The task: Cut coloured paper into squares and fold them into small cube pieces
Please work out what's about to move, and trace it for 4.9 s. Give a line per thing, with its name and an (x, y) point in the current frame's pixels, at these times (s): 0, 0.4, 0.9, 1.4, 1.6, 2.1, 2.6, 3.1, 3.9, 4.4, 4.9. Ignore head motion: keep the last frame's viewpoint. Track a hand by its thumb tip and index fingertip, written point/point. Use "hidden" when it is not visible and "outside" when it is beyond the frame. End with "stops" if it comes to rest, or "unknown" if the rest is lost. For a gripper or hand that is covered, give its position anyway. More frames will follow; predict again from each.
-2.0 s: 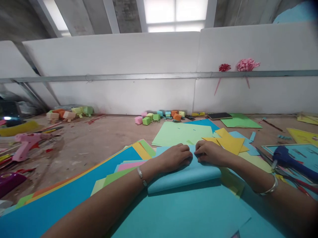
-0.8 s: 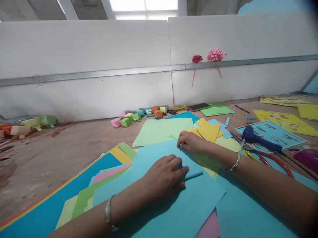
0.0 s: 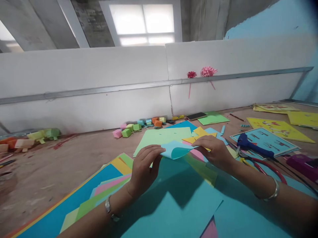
light blue paper sheet: (178, 151) (179, 155) (180, 152) (180, 153) (181, 154) (178, 157) (182, 156) (183, 158) (172, 173) (168, 179) (174, 190)
left hand: (161, 155)/(166, 151) (164, 156)/(165, 157) (164, 155)/(164, 156) (165, 156)/(165, 156) (165, 156)/(165, 156) (169, 162)/(167, 161) (160, 154)/(164, 153) (153, 151)/(160, 149) (162, 159)/(162, 154) (161, 151)/(158, 151) (168, 157)/(166, 157)
right hand: (194, 146)/(192, 148) (195, 153)/(195, 156) (197, 155)/(194, 150) (197, 153)/(197, 154) (200, 151)/(197, 154) (198, 153)/(196, 157) (202, 148)/(202, 152) (208, 146)/(206, 150) (206, 216)/(191, 211) (186, 225)/(194, 223) (187, 148)/(187, 150)

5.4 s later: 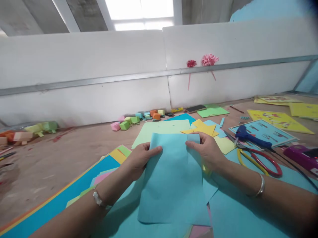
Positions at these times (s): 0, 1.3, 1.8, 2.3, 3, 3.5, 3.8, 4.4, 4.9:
light blue paper sheet: (174, 177) (175, 179) (178, 180) (168, 177) (181, 157) (193, 120) (181, 128) (185, 127) (180, 138)
left hand: (167, 148)/(164, 147) (168, 130)/(161, 137) (167, 132)/(161, 134) (163, 127)/(155, 114) (165, 128)/(150, 107) (132, 134)/(132, 138) (164, 122)/(164, 126) (121, 133)/(128, 136) (150, 141)/(149, 136)
right hand: (185, 143)/(187, 137) (188, 137)/(190, 136) (191, 134)/(193, 135) (187, 127)/(188, 124) (169, 87)/(178, 99) (194, 72)/(204, 82) (170, 78)/(176, 92) (195, 80)/(196, 87) (188, 92)/(189, 98)

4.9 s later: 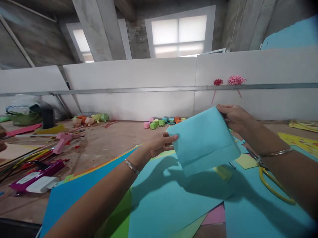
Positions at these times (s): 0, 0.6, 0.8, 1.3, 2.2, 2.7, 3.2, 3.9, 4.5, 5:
light blue paper sheet: (204, 141) (188, 165) (188, 170) (188, 170) (189, 169) (191, 168) (190, 168) (189, 169) (188, 170) (184, 163)
left hand: (182, 137)/(178, 135) (172, 156)/(168, 149) (167, 156)/(164, 146) (161, 161)/(166, 160) (168, 163)/(168, 161) (171, 167)/(174, 160) (171, 167)/(173, 159) (170, 167)/(173, 159) (172, 164)/(173, 159) (175, 154)/(175, 155)
right hand: (215, 106)/(215, 110) (202, 156)/(202, 147) (206, 154)/(206, 142) (210, 159)/(207, 162) (182, 165)/(180, 164) (172, 165)/(175, 161) (178, 157)/(183, 149) (193, 158)/(196, 150) (202, 148)/(200, 149) (195, 148)/(196, 151)

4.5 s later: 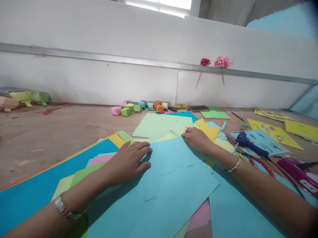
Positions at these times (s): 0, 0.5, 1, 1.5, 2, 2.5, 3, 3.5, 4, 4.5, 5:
light blue paper sheet: (170, 163) (166, 159) (172, 159) (162, 162) (153, 179) (162, 184) (165, 175) (161, 175) (159, 181) stops
left hand: (150, 161)/(152, 153) (155, 149)/(154, 149) (137, 141)/(133, 149) (142, 142)/(142, 142) (135, 147)/(137, 146) (136, 138)/(136, 134) (145, 205)/(148, 194) (134, 207)/(138, 216) (125, 221)/(136, 221) (124, 220)/(133, 222) (118, 230)/(131, 230)
right hand: (186, 137)/(184, 138) (179, 140)/(180, 142) (185, 138)/(192, 144) (178, 142)/(190, 147) (177, 153)/(161, 154) (168, 187)/(168, 189) (174, 184)/(175, 191) (178, 182)/(178, 195) (175, 179)/(178, 185) (171, 176)/(182, 180) (171, 175)/(180, 181)

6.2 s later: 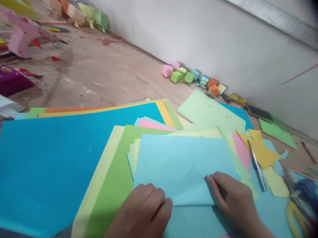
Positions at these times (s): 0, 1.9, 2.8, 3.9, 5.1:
light blue paper sheet: (195, 180) (189, 179) (203, 181) (203, 181) (198, 185)
left hand: (160, 206)/(169, 206) outside/(157, 232) (187, 220)/(196, 205) (186, 220)/(193, 208) (207, 223)/(218, 198)
right hand: (209, 179)/(216, 192) (210, 175)/(211, 179) (224, 228)/(219, 203) (248, 209)/(242, 217) (229, 205)/(242, 210)

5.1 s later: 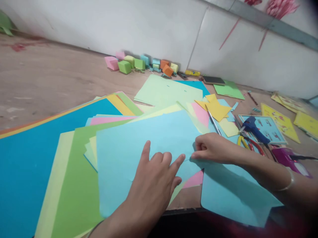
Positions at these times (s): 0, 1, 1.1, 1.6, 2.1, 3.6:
light blue paper sheet: (166, 153) (175, 150) (175, 153) (182, 155) (191, 171) (171, 138)
left hand: (177, 176)/(184, 156) (151, 169)/(157, 166) (139, 171)/(149, 169) (133, 175)/(144, 172) (134, 177)/(150, 171) (142, 165)/(154, 156)
right hand: (193, 156)/(201, 155) (200, 165)/(191, 163) (203, 170)/(193, 171) (210, 154)/(199, 141) (191, 154)/(184, 155) (189, 148)/(182, 143)

